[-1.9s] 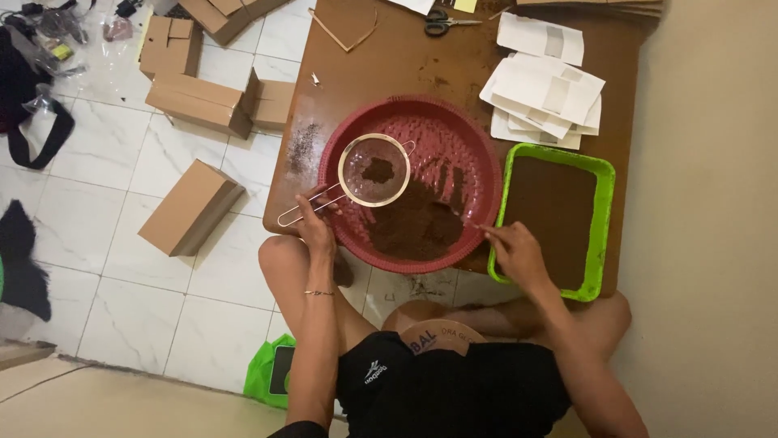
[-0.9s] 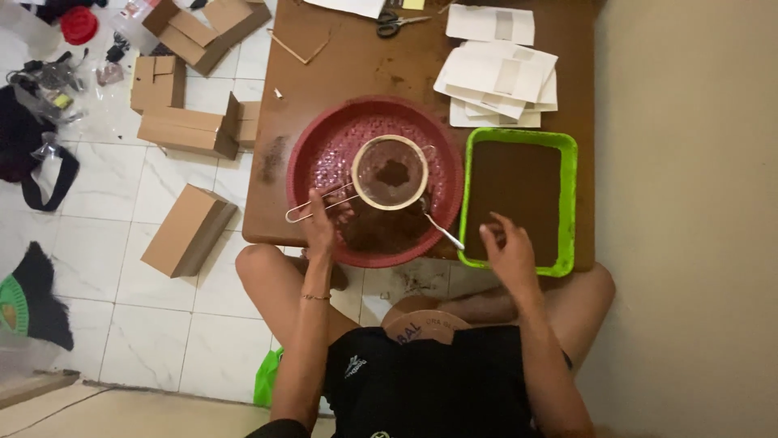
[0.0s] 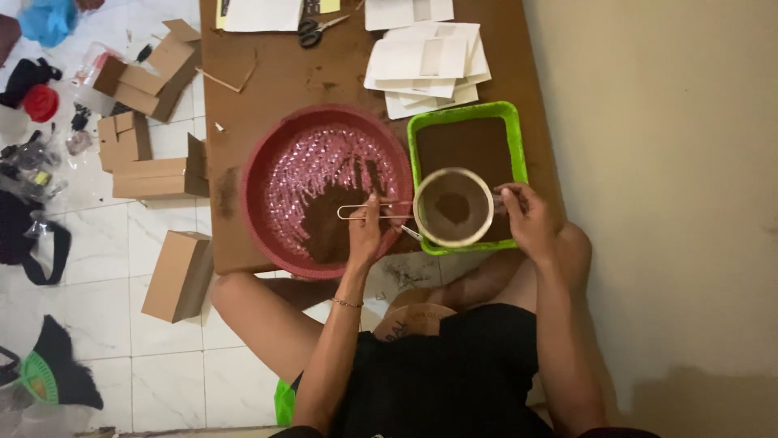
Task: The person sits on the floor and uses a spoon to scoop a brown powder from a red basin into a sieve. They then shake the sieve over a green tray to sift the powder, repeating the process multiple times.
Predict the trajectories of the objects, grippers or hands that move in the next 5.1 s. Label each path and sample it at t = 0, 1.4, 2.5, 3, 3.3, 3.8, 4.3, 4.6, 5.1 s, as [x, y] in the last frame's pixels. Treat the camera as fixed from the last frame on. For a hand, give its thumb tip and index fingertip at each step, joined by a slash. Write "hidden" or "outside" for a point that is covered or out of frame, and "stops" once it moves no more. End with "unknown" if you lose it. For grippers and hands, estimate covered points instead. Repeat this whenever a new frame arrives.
metal mesh sieve with wire handle: [450, 208] [452, 180] [461, 184] [465, 184] [471, 189] [475, 176] [477, 154] [477, 149] [475, 138]
left hand: [370, 197]/[392, 198] [371, 177]/[395, 181] [379, 177]/[403, 180] [382, 177]/[406, 181] [387, 174]/[413, 181] [390, 166]/[416, 171] [391, 141]/[417, 149] [389, 132]/[417, 141] [388, 126]/[413, 134]
right hand: [502, 192]/[495, 190] [516, 175]/[508, 173] [513, 176]/[511, 175] [517, 180]/[515, 177] [521, 182]/[518, 179] [526, 180]/[524, 178] [529, 152]/[525, 152] [527, 141]/[524, 143] [527, 134]/[523, 139]

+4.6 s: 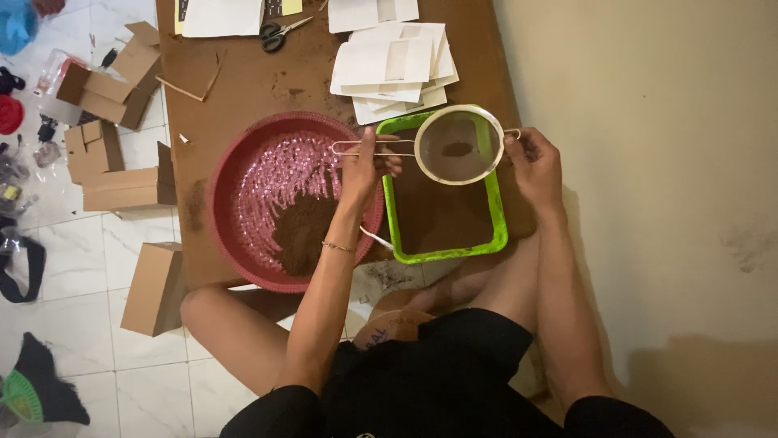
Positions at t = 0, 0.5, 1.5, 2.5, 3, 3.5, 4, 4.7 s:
metal mesh sieve with wire handle: [456, 145] [453, 133] [444, 138] [433, 140] [429, 136] [433, 142] [429, 139] [432, 129]
left hand: [363, 129]/[394, 137] [362, 123]/[390, 130] [353, 123]/[384, 131] [343, 126]/[373, 132] [339, 129]/[369, 135] [345, 131]/[371, 136] [339, 129]/[370, 135] [339, 130]/[369, 132]
right hand: [507, 136]/[504, 138] [507, 128]/[503, 133] [498, 129]/[494, 130] [489, 128]/[485, 130] [485, 129]/[482, 130] [486, 126]/[482, 127] stops

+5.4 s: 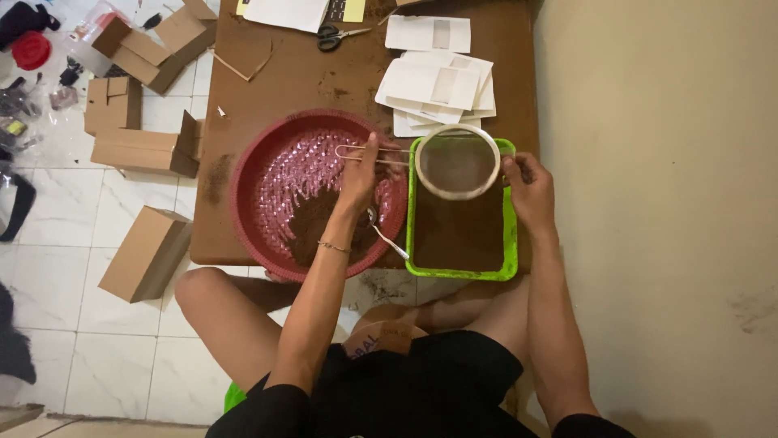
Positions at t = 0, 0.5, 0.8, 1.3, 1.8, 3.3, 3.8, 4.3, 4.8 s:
metal mesh sieve with wire handle: [455, 162] [452, 162] [453, 161] [444, 181] [406, 191] [289, 199] stops
metal spoon: [385, 238] [385, 238] [385, 238] [385, 238] [385, 238] [351, 245] [350, 225] [361, 180] [362, 193]
left hand: [373, 132]/[398, 146] [368, 134]/[394, 149] [367, 140]/[395, 149] [374, 163]/[390, 169] [334, 199]/[355, 193] [214, 214]/[248, 207] [213, 211]/[246, 205] [211, 206]/[249, 208] [213, 205]/[248, 199]
right hand: [509, 158]/[501, 161] [507, 164]/[502, 165] [510, 172]/[505, 173] [494, 213]/[495, 211] [437, 257]/[436, 253] [375, 269]/[402, 278] [395, 232]/[404, 240] [410, 191]/[417, 191] [408, 193]/[416, 194]

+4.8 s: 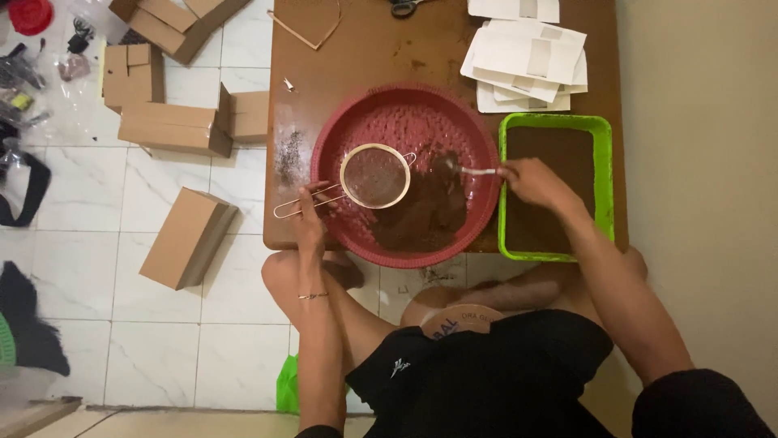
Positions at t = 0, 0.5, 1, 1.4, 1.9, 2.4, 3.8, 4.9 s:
metal mesh sieve with wire handle: [372, 178] [373, 175] [377, 177] [378, 177] [384, 175] [398, 189] [381, 183] [390, 176]
metal spoon: [473, 172] [478, 165] [475, 197] [474, 212] [473, 213] [420, 196] [455, 194] [476, 159]
left hand: [295, 187]/[325, 182] [296, 186]/[325, 180] [299, 183]/[328, 183] [299, 182]/[327, 183] [308, 183]/[338, 189] [322, 192]/[348, 192] [299, 200]/[327, 192] [306, 188]/[334, 182]
right hand: [499, 174]/[498, 175] [511, 170]/[510, 170] [497, 203]/[494, 200] [493, 222]/[495, 224] [494, 228]/[487, 246] [442, 217]/[436, 208] [480, 214]/[473, 207] [488, 182]/[480, 177]

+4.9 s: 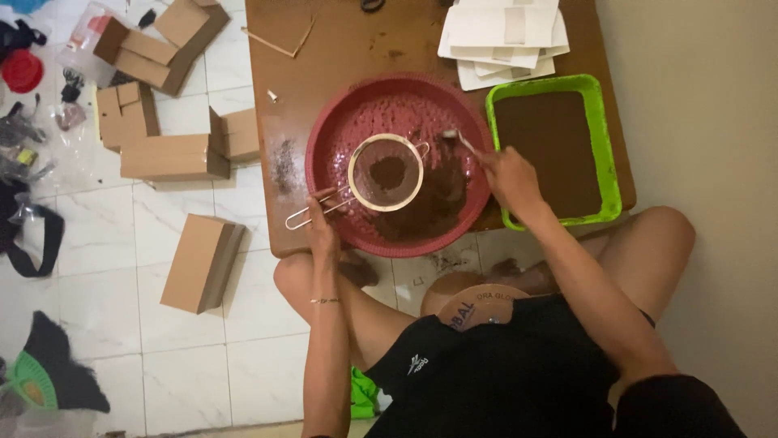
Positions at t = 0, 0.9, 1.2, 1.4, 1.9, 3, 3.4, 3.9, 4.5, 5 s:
metal spoon: [466, 145] [462, 171] [467, 179] [462, 143] [462, 176] [476, 197] [465, 213] [469, 143] [466, 148] [467, 189]
right hand: [482, 166]/[474, 162] [487, 192]/[472, 183] [492, 199]/[487, 191] [478, 163]/[469, 157] [485, 200]/[477, 192] [485, 212]/[492, 215] [480, 226]/[476, 219] [486, 153]/[479, 149] [492, 163]/[485, 158] [491, 198]/[483, 198]

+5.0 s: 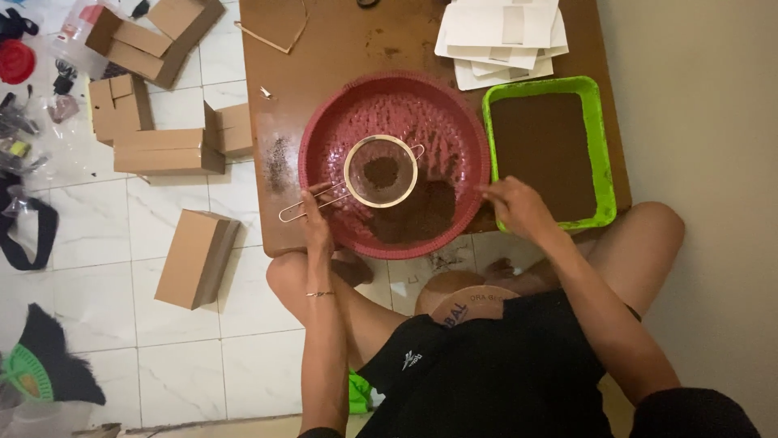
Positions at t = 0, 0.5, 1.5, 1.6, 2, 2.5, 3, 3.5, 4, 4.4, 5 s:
metal mesh sieve with wire handle: [378, 173] [379, 169] [379, 170] [378, 170] [381, 171] [377, 169] [357, 162] stops
metal spoon: [466, 186] [452, 181] [479, 170] [479, 151] [470, 211] [473, 192] [455, 151] [438, 173] [435, 113] [441, 173] [431, 156]
left hand: [296, 192]/[327, 184] [298, 191]/[327, 181] [298, 190]/[327, 180] [298, 191]/[328, 181] [298, 192]/[327, 181] [297, 193]/[326, 181] [281, 200]/[307, 185] stops
right hand: [490, 195]/[481, 196] [481, 194]/[470, 189] [498, 189]/[492, 181] [497, 174]/[488, 167] [490, 226]/[485, 223] [492, 203]/[487, 197] [472, 164]/[469, 158] [474, 180]/[460, 175] [470, 131]/[452, 121] [488, 175]/[470, 169] [464, 161]/[442, 152]

